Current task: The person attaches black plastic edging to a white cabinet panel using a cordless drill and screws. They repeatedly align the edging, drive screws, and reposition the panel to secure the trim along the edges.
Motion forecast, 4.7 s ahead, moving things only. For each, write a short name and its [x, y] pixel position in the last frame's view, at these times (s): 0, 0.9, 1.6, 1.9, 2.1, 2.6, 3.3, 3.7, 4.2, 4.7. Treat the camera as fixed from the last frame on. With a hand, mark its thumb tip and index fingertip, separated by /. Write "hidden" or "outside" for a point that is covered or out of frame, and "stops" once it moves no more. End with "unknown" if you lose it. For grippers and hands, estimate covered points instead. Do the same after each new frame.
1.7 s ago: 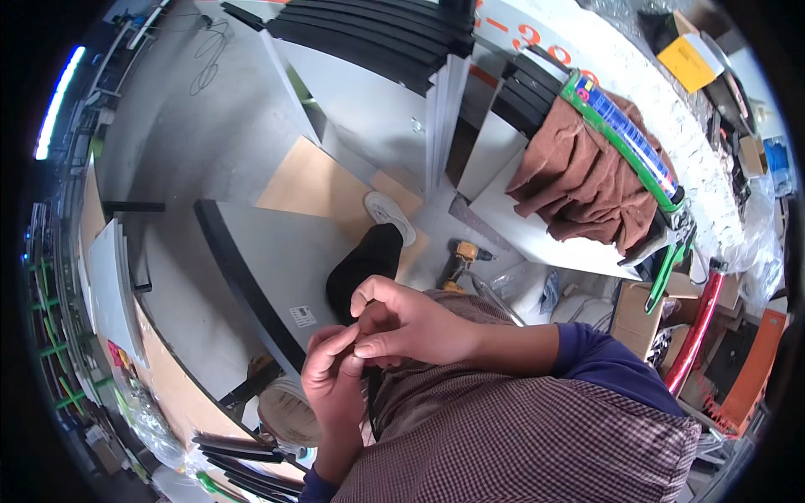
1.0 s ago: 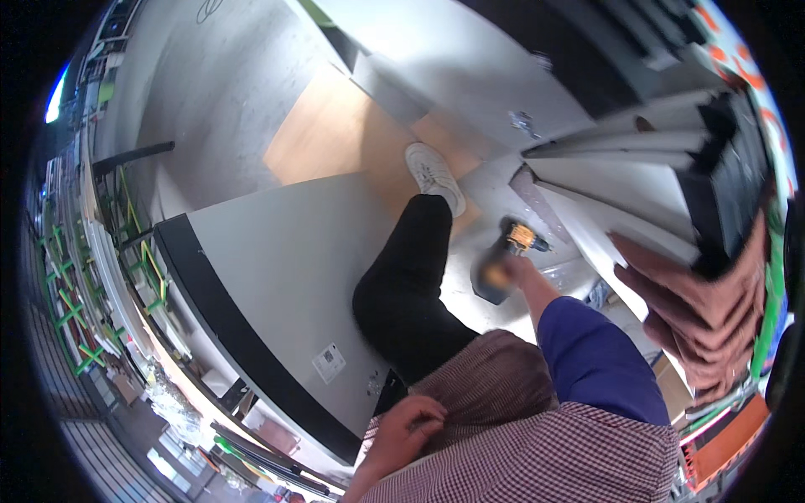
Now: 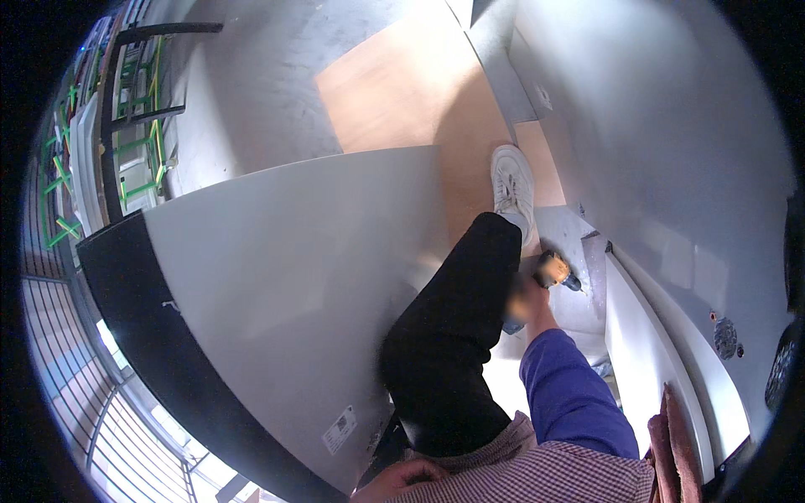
yellow and black cordless drill: [551, 270] [568, 350] outside outside [518, 502] outside outside outside outside outside
left hand: [433, 481]/[440, 478] outside outside outside outside [281, 502]/[254, 497] outside outside outside outside
right hand: [512, 286]/[516, 281] [539, 375]/[547, 359] outside outside outside/[482, 502] outside outside outside outside outside

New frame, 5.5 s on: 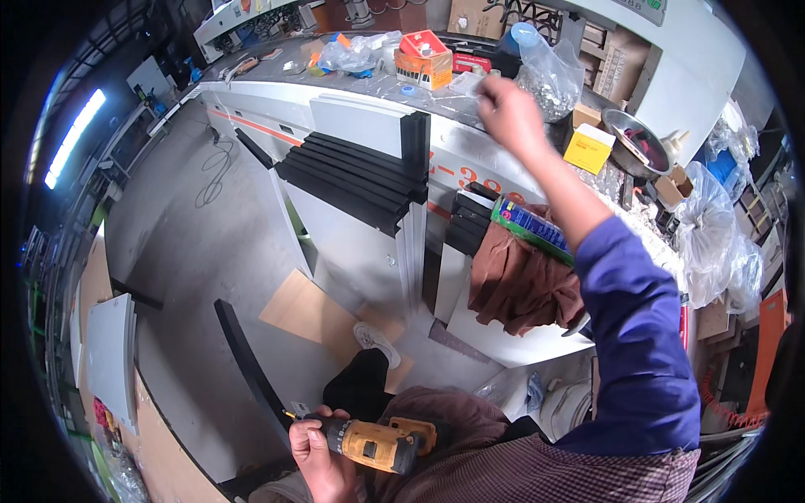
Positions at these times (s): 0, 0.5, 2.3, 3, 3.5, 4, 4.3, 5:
yellow and black cordless drill: [372, 445] [373, 439] [379, 429] [415, 446] [415, 442] [432, 407] [432, 412] [438, 407]
white cabinet panel with black edging: [258, 365] [258, 365] [258, 365] [258, 365] [258, 365] [281, 393] [278, 395] [276, 398]
small silver screw: hidden hidden hidden [293, 437] [294, 438] [305, 396] [305, 402] [315, 393]
left hand: [310, 432]/[318, 425] [312, 425]/[319, 419] [312, 444]/[320, 432] [281, 438]/[292, 432] [280, 433]/[297, 437] [280, 429]/[273, 419] [306, 453]/[275, 428] [327, 458]/[320, 459]
right hand: [482, 98]/[481, 88] [503, 108]/[497, 107] [402, 454]/[382, 433] [407, 448]/[394, 446] [409, 454]/[397, 445] [433, 441]/[414, 423] [431, 437]/[412, 417] [439, 436]/[424, 433]

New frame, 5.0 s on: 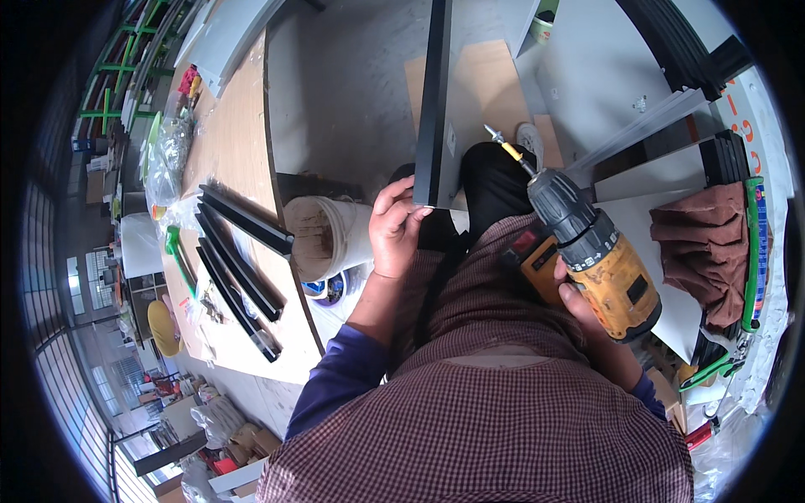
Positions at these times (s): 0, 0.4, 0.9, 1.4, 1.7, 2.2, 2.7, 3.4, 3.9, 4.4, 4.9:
yellow and black cordless drill: [596, 262] [597, 258] [598, 258] [598, 253] [597, 249] [600, 245] [603, 178] [518, 228] [505, 238] stops
white cabinet panel with black edging: [440, 107] [438, 112] [437, 118] [437, 117] [434, 112] [440, 86] [423, 123] [431, 98] [440, 101] stops
small silver screw: [494, 133] [495, 132] [494, 131] [492, 128] [496, 127] [490, 126] [472, 52] [428, 154] [406, 208] stops
left hand: [431, 208]/[425, 203] [431, 206]/[426, 205] [432, 206]/[424, 207] [431, 206]/[424, 208] [404, 211]/[405, 185] [443, 131]/[433, 117] [410, 138]/[411, 128] [410, 150]/[392, 140] [409, 153]/[392, 147] [411, 152]/[395, 146] [416, 149]/[393, 145]
right hand: [564, 288]/[561, 270] [560, 284]/[557, 268] [554, 290]/[551, 268] [556, 287]/[552, 264] [558, 286]/[557, 261] [563, 280]/[559, 255] [562, 219]/[558, 170] [514, 252]/[512, 217] [508, 256]/[501, 225] stops

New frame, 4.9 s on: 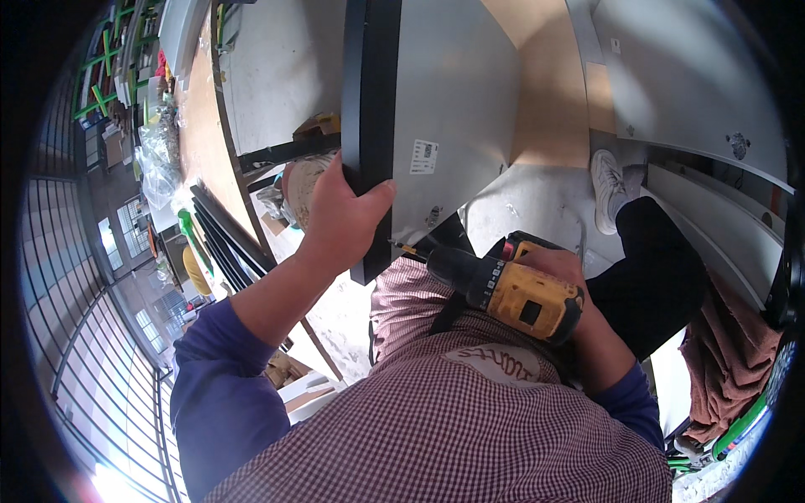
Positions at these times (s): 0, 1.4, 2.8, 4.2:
yellow and black cordless drill: [516, 292] [518, 299] [518, 303] [521, 312]
small silver screw: [395, 243] [396, 246] [397, 246] [398, 259]
left hand: [396, 182]/[373, 159] [390, 188]/[381, 168] [393, 186]/[380, 166] [393, 195]/[383, 179]
right hand: [510, 314]/[510, 271] [515, 301]/[510, 266] [514, 302]/[507, 265] [519, 297]/[516, 276]

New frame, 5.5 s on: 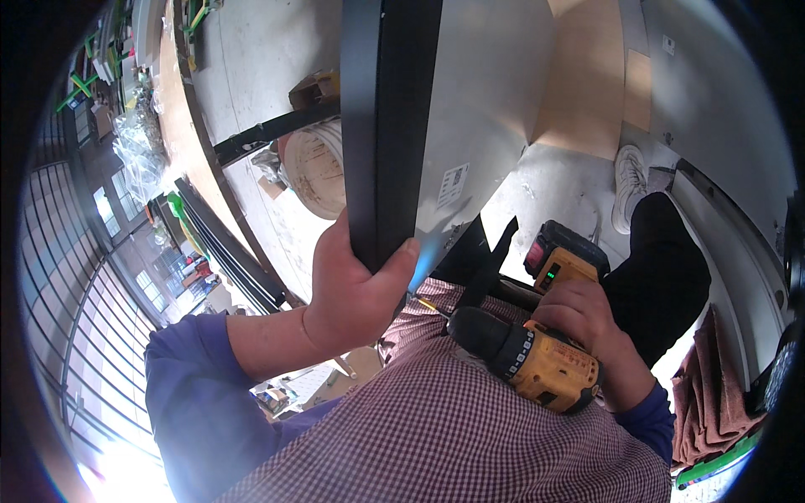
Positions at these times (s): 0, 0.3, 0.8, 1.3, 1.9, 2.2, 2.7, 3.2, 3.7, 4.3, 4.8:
yellow and black cordless drill: [538, 358] [535, 357] [526, 338] [541, 292] [557, 258] [556, 251] [562, 246] [540, 256] [657, 219] [686, 225] [676, 233]
white cabinet panel with black edging: [455, 119] [454, 120] [451, 128] [448, 168] [446, 161] [435, 171] [440, 170] [436, 146] [438, 181] [456, 163] [456, 144]
small silver screw: [411, 296] [412, 294] [405, 275] hidden hidden hidden hidden hidden hidden hidden hidden
left hand: [409, 247]/[398, 222] [408, 245]/[398, 220] [407, 229]/[393, 205] [410, 206]/[405, 172] [421, 184]/[418, 141] [350, 260]/[365, 225] [403, 264]/[396, 262] [335, 236]/[354, 163] [385, 259]/[375, 224] [404, 304]/[390, 295] [404, 299]/[394, 289]
right hand: [536, 333]/[536, 315] [539, 327]/[536, 308] [537, 313]/[529, 288] [538, 300]/[536, 265] [543, 286]/[552, 247] [545, 283]/[554, 242] [548, 278]/[554, 244] [531, 285]/[536, 249] [622, 249]/[637, 219] [649, 241]/[675, 208] [638, 244]/[662, 211]

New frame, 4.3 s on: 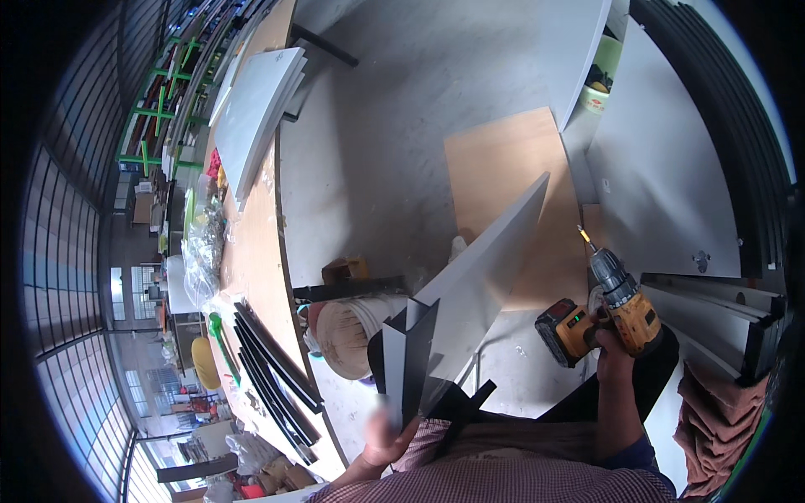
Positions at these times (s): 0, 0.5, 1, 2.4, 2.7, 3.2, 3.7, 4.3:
yellow and black cordless drill: [623, 312] [617, 321] [612, 318] [504, 407] [503, 404] [504, 403] [506, 400] [516, 388]
white cabinet panel with black edging: [453, 314] [452, 304] [444, 275] [443, 323] stops
left hand: [419, 422]/[408, 413] [418, 418]/[412, 409] [401, 348]/[395, 325] [414, 369]/[418, 356] stops
right hand: [597, 337]/[611, 305] [590, 343]/[601, 313] [587, 337]/[602, 313] [502, 429]/[500, 401] [501, 427]/[499, 399] [502, 428]/[499, 398] [505, 426]/[500, 397] [513, 412]/[509, 387]

